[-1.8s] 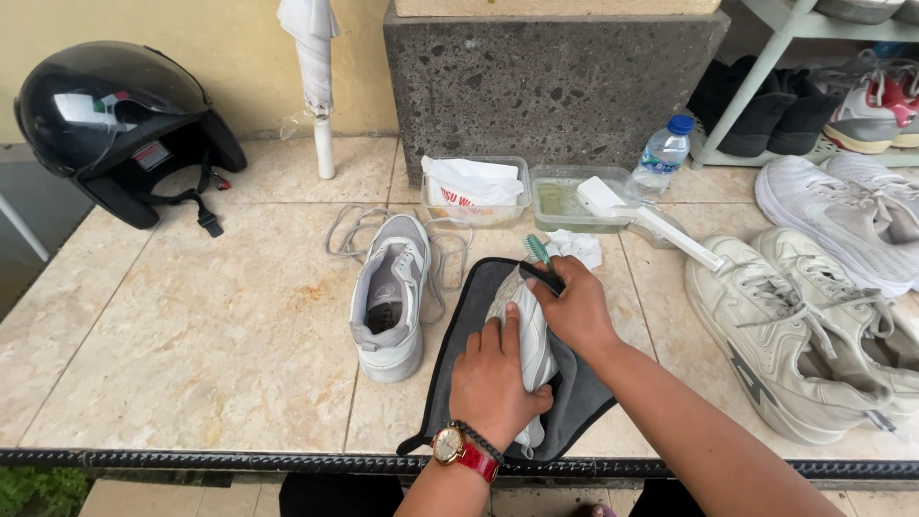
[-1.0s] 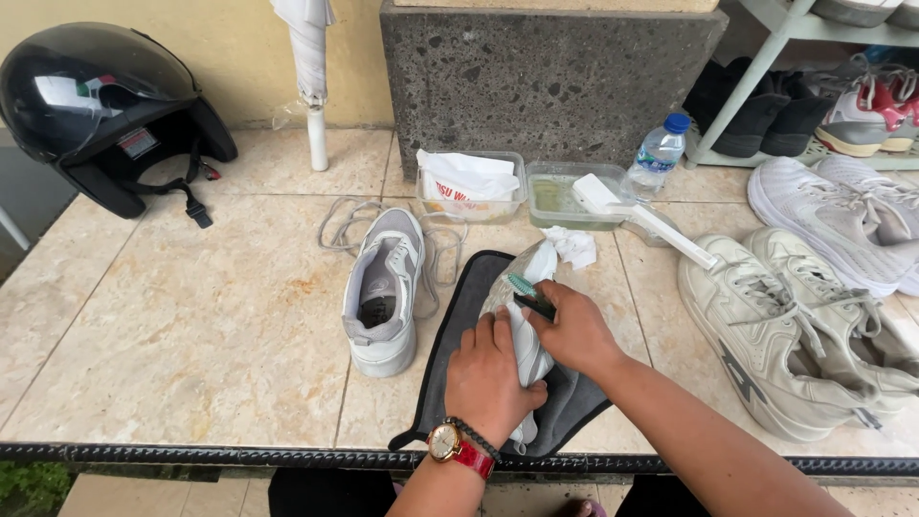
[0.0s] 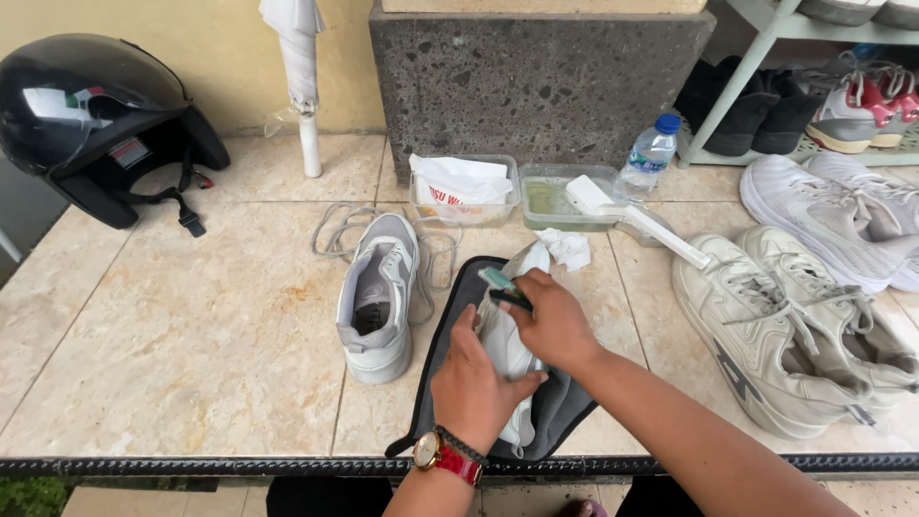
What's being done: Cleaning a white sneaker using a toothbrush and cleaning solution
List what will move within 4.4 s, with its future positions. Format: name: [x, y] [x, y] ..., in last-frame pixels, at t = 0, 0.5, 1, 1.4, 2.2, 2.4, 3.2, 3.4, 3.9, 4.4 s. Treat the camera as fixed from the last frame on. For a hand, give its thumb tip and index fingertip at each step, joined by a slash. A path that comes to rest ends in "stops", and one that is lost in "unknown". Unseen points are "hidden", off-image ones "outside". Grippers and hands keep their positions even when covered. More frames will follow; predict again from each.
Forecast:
green toothbrush: [523, 296] [511, 319] [512, 322] [509, 318] [539, 290] [526, 322] [544, 393] [551, 327] [644, 346] [647, 370]
dark grey and yellow cloth: [557, 388] [548, 397] [537, 396] [447, 361] [549, 391] [543, 403] [537, 349] [546, 400] [564, 365] [566, 353]
white and grey laceless sneaker: [511, 345] [511, 348] [494, 355] [494, 355] [509, 347] [504, 351] [504, 342] [506, 350] stops
left hand: [542, 378]/[474, 325] [528, 376]/[485, 340] outside/[683, 392] [649, 429]/[653, 368] [463, 356]/[468, 338] [466, 356]/[469, 339] [460, 358]/[466, 339] stops
right hand: [504, 303]/[511, 295] [500, 331]/[504, 317] [492, 329]/[498, 316] [494, 328]/[498, 308] [524, 284]/[523, 268] [512, 319]/[510, 300] [516, 392]/[509, 387] [529, 330]/[524, 299] [619, 319]/[600, 325] [641, 351]/[601, 306]

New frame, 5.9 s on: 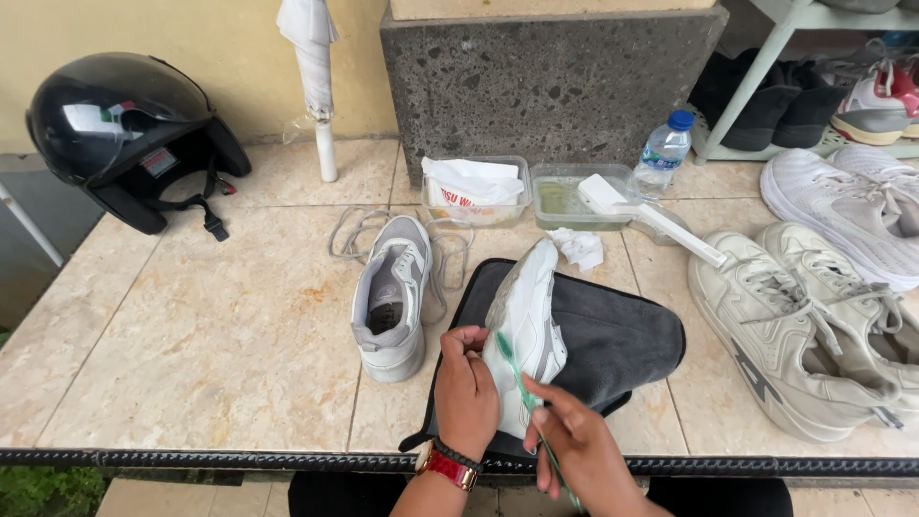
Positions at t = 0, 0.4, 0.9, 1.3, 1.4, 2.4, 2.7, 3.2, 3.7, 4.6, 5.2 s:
green toothbrush: [533, 409] [531, 411] [524, 408] [522, 431] [520, 405] [527, 428] [530, 426] [546, 441] [539, 443] [541, 362] [542, 346]
right hand: [537, 411]/[520, 380] [534, 412]/[521, 378] [527, 409]/[517, 373] [531, 438]/[518, 405] [525, 408]/[511, 373] [532, 432]/[512, 394] [540, 433]/[520, 398] [556, 459]/[541, 414] [551, 460]/[535, 418] [546, 371]/[530, 335] [548, 359]/[531, 320]

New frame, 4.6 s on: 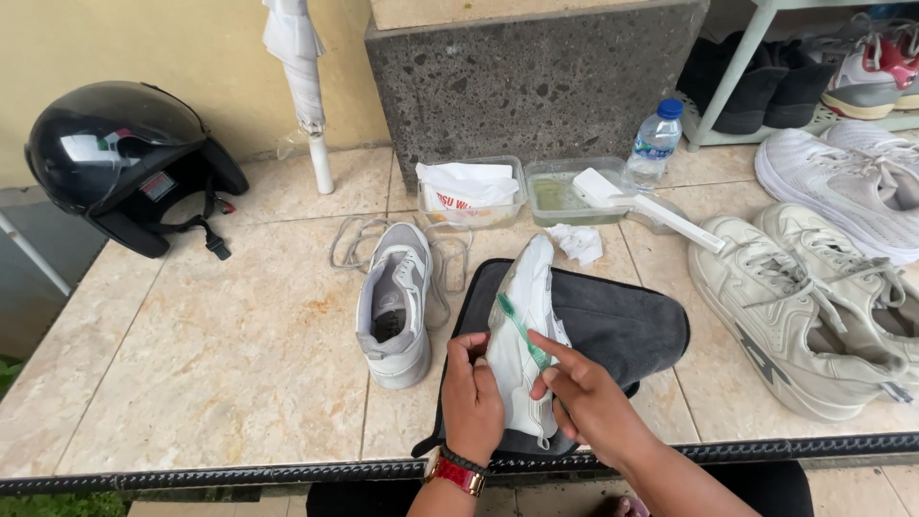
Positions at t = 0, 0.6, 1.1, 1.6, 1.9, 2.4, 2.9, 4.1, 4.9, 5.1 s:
green toothbrush: [543, 360] [543, 344] [545, 354] [550, 377] [548, 413] [538, 409] [539, 415] [542, 422] [541, 418] [540, 470]
right hand: [548, 369]/[530, 334] [549, 357]/[530, 319] [550, 364]/[533, 327] [555, 388]/[541, 351] [554, 424]/[536, 384] [535, 424]/[526, 376] [535, 424]/[529, 382] [538, 430]/[533, 389] [541, 425]/[533, 387] [549, 496]/[540, 446]

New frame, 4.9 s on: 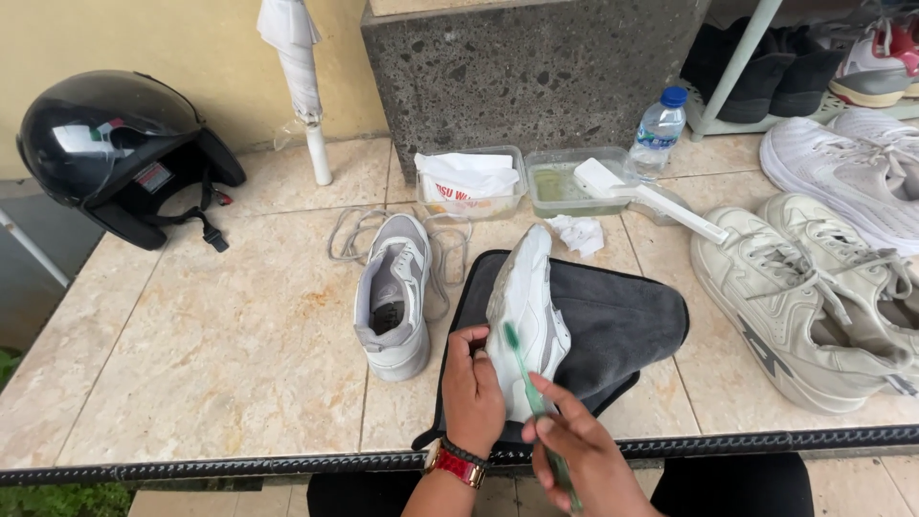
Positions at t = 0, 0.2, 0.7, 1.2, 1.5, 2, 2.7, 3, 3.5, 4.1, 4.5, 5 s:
green toothbrush: [538, 409] [538, 461] [530, 462] [530, 441] [533, 404] [555, 375] [576, 288] [574, 311] [583, 292] [578, 290] [581, 281] [578, 254]
right hand: [539, 416]/[531, 379] [546, 487]/[538, 437] [539, 487]/[527, 437] [541, 468]/[528, 418] [543, 415]/[522, 378] [579, 382]/[552, 368] [596, 301]/[573, 283] [592, 316]/[568, 304] [604, 297]/[576, 283] [597, 298]/[571, 281] [598, 292]/[575, 272] [597, 263]/[571, 246]

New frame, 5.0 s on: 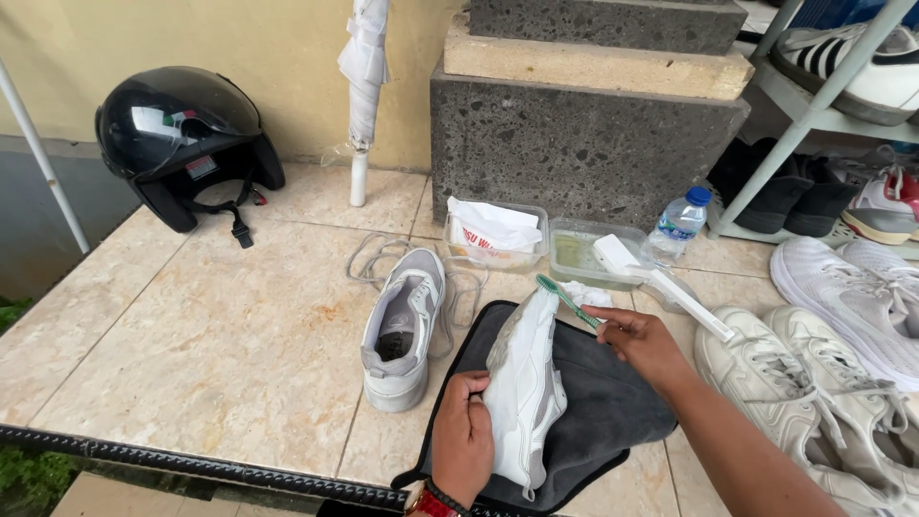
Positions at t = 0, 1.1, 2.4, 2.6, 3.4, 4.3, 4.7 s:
green toothbrush: [590, 319] [576, 378] [568, 381] [566, 416] [569, 395] [581, 347] [586, 333]
right hand: [607, 331]/[584, 310] [592, 385]/[568, 369] [585, 388]/[561, 372] [588, 419]/[560, 412] [583, 403]/[565, 388] [594, 352]/[579, 336] [599, 344]/[584, 327]

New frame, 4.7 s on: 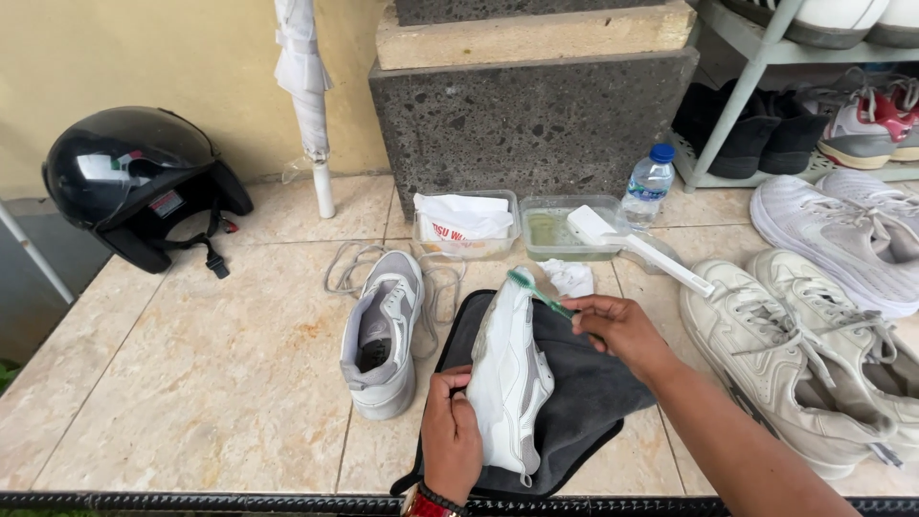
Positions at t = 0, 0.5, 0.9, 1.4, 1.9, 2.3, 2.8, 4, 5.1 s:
green toothbrush: [566, 313] [561, 297] [559, 302] [555, 304] [555, 326] [555, 294] [544, 337] [561, 292] [535, 332]
right hand: [580, 322]/[563, 307] [577, 308]/[561, 295] [571, 315]/[558, 299] [571, 315]/[554, 301] [571, 337]/[554, 325] [569, 301]/[554, 290] [564, 350]/[546, 336] [576, 296]/[559, 294] [548, 347]/[534, 330]

